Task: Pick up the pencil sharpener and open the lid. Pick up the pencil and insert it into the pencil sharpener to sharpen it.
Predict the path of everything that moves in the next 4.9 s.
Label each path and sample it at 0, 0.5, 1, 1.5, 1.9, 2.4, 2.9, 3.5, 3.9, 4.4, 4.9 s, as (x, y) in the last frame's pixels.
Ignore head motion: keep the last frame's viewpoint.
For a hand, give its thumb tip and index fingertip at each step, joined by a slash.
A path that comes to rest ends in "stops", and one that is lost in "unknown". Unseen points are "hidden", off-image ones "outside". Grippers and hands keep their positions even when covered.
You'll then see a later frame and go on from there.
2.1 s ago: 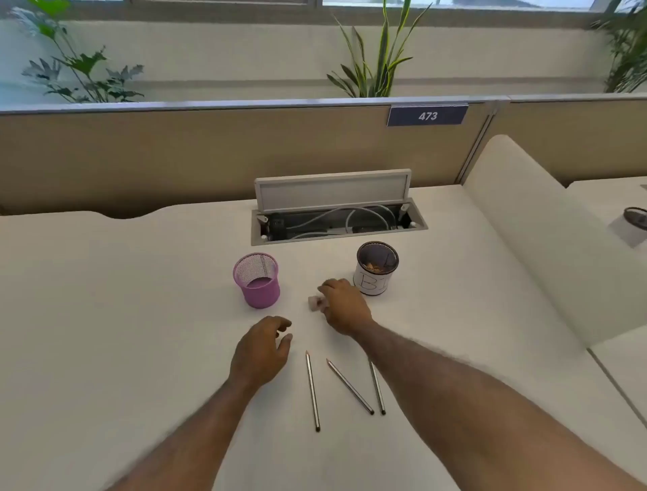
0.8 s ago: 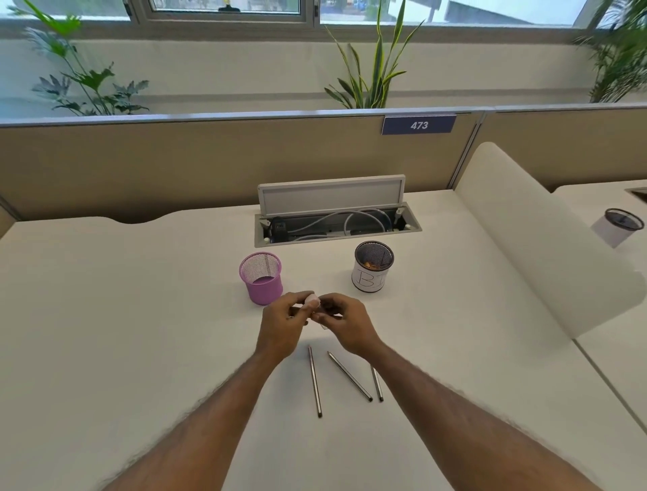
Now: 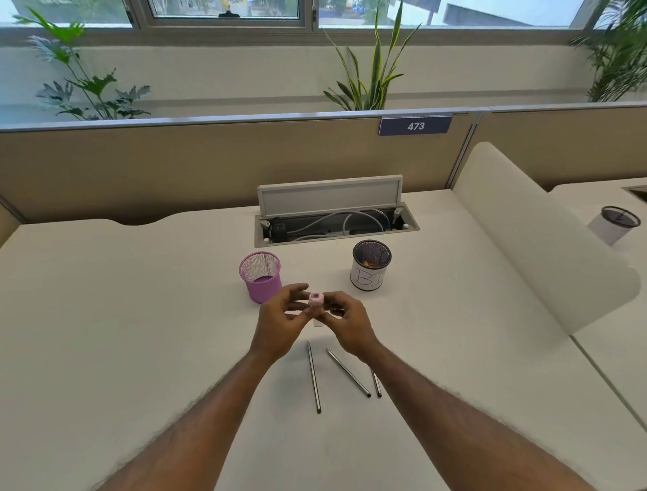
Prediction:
pink and clear pencil sharpener: (316, 303) (309, 314) (304, 316) (303, 317) (301, 316) (300, 316) (299, 315) (299, 315) (298, 310) (293, 302) (297, 307)
silver pencil: (376, 383) (376, 383) (376, 383) (378, 380) (380, 378) (382, 376) (360, 345) (331, 314) (336, 310) (337, 314) (324, 317)
silver pencil: (349, 373) (349, 373) (349, 373) (334, 360) (334, 360) (348, 369) stops
left hand: (317, 308)/(307, 285) (316, 320)/(308, 306) (315, 325)/(305, 307) (314, 329)/(304, 310) (310, 324)/(304, 310) (303, 312)/(306, 310) (305, 313)/(304, 308) (308, 325)/(304, 308) (311, 314)/(299, 295) (293, 293)/(294, 291) (297, 299)/(300, 297)
right hand: (313, 311)/(315, 298) (314, 330)/(309, 312) (340, 338)/(337, 334) (337, 364)/(342, 361) (337, 364)/(341, 362) (355, 353)/(365, 350) (346, 330)/(349, 332) (323, 316)/(318, 312) (326, 314)/(327, 309) (317, 314)/(317, 305) (317, 325)/(317, 324)

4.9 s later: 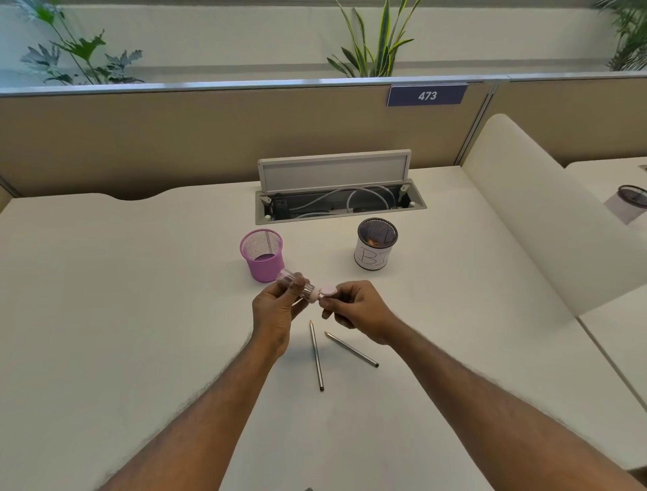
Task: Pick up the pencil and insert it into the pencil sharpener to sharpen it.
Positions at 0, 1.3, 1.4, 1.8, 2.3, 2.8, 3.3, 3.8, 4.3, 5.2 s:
left hand: (301, 279)/(303, 277) (294, 278)/(297, 290) (298, 280)/(299, 289) (300, 282)/(302, 289) (304, 280)/(305, 287) (301, 276)/(302, 290) (304, 279)/(308, 284) (306, 279)/(310, 295) (307, 289)/(312, 289) (302, 284)/(308, 285)
right hand: (321, 305)/(321, 304) (328, 299)/(329, 296) (328, 299)/(327, 298) (321, 316)/(325, 313) (326, 300)/(328, 307) (320, 308)/(331, 310) (322, 300)/(325, 315) (329, 303)/(334, 305) (331, 305)/(331, 315) (325, 300)/(325, 312)

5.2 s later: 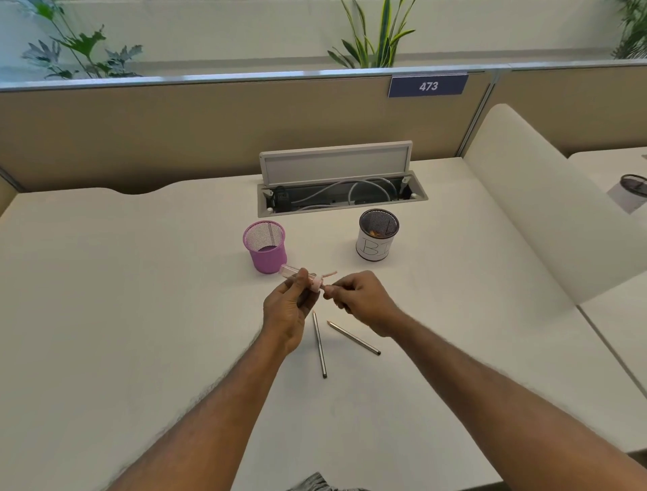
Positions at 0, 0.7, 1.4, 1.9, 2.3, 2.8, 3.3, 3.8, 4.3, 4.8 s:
pink and clear pencil sharpener: (303, 276) (303, 281) (300, 285) (307, 277) (303, 279) (308, 277) (304, 279) (305, 281) (307, 282) (290, 274)
silver pencil: (326, 289) (330, 288) (333, 292) (331, 293) (330, 291) (330, 288) (330, 289) (328, 290) (333, 296) (352, 305)
left hand: (305, 273)/(310, 274) (311, 273)/(313, 279) (309, 274)/(308, 282) (309, 278)/(314, 273) (310, 275)/(310, 279) (312, 276)/(316, 277) (308, 277)/(313, 278) (309, 280)/(315, 280) (311, 283)/(317, 278) (290, 274)/(300, 270)
right hand: (327, 288)/(327, 300) (331, 289)/(334, 293) (329, 293)/(335, 293) (330, 291)/(328, 302) (327, 293)/(331, 292) (329, 288)/(329, 299) (325, 293)/(330, 292) (327, 288)/(331, 302) (331, 288)/(331, 307) (342, 291)/(338, 308)

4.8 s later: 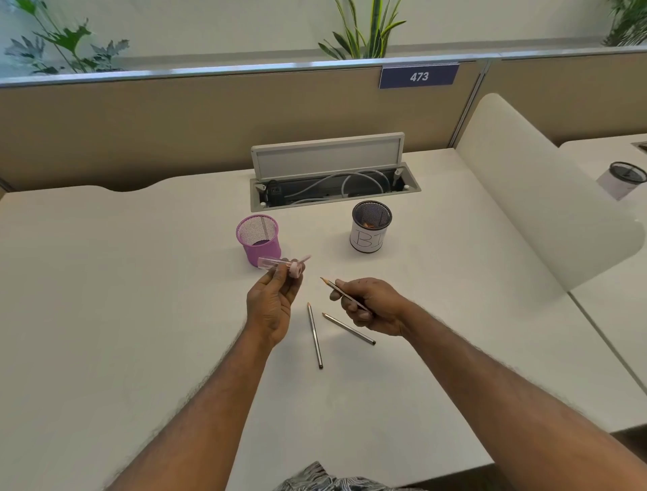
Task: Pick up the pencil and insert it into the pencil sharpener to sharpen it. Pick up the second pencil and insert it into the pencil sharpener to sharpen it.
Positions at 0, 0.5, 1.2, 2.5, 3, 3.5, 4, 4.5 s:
pink and clear pencil sharpener: (283, 266) (283, 275) (281, 289) (282, 289) (284, 283) (288, 285) stops
silver pencil: (346, 296) (346, 296) (360, 301) (355, 301) hidden hidden hidden hidden
silver pencil: (349, 329) (349, 329) (349, 329) (348, 317) (331, 297) (321, 288) (327, 295) (320, 284)
left hand: (283, 267)/(293, 263) (285, 274)/(295, 272) (282, 287)/(292, 288) (285, 286)/(295, 288) (285, 280)/(297, 278) (293, 280)/(302, 281) stops
right hand: (335, 282)/(332, 299) (340, 290)/(337, 301) (358, 303)/(357, 300) (354, 321)/(356, 324) (335, 301)/(328, 293) (328, 287)/(332, 287) (323, 289)/(324, 303) (328, 284)/(336, 287)

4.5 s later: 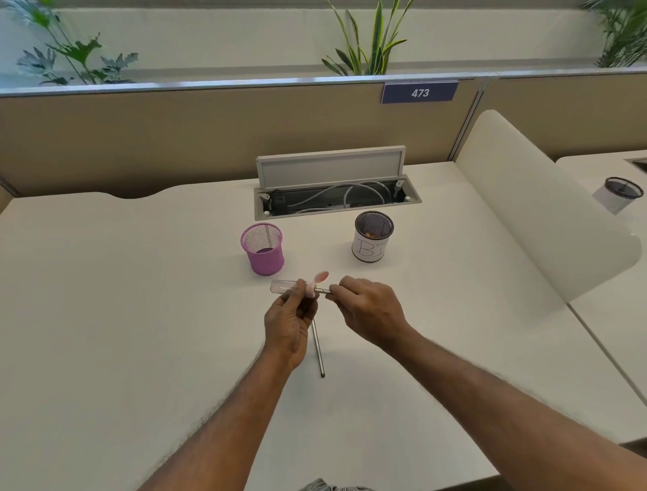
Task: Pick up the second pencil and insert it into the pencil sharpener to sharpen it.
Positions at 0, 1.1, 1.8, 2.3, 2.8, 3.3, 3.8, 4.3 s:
silver pencil: (326, 291) (329, 295) (331, 292) (334, 300) (332, 295) (336, 302) stops
right hand: (332, 291)/(340, 295) (331, 294)/(346, 307) (339, 297)/(345, 297) (332, 304)/(334, 316) (336, 297)/(345, 302) (334, 310)/(337, 314) (335, 300)/(347, 307) (331, 310)/(341, 306)

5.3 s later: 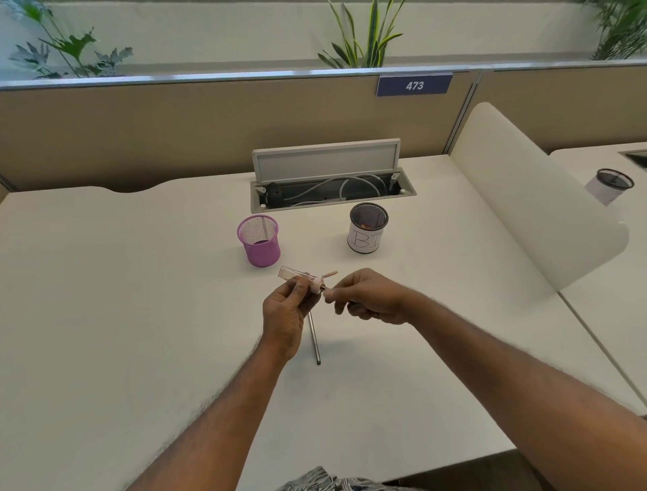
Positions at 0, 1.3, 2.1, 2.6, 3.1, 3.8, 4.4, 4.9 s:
pink and clear pencil sharpener: (302, 279) (299, 283) (300, 283) (281, 281) (293, 282) (299, 284) (300, 282) (301, 288)
silver pencil: (327, 291) (326, 286) (348, 302) (356, 310) (344, 305) (329, 290) (330, 288) (335, 296)
left hand: (304, 279)/(315, 279) (303, 280)/(311, 281) (302, 284)/(313, 284) (283, 282)/(297, 280) (295, 280)/(309, 282) (301, 284)/(311, 282) (303, 283)/(313, 280) (305, 288)/(314, 286)
right hand: (326, 297)/(332, 306) (331, 290)/(341, 291) (333, 293)/(334, 311) (343, 298)/(339, 307) (331, 300)/(331, 307) (326, 286)/(331, 289) (327, 289)/(336, 297) (330, 306)/(338, 298)

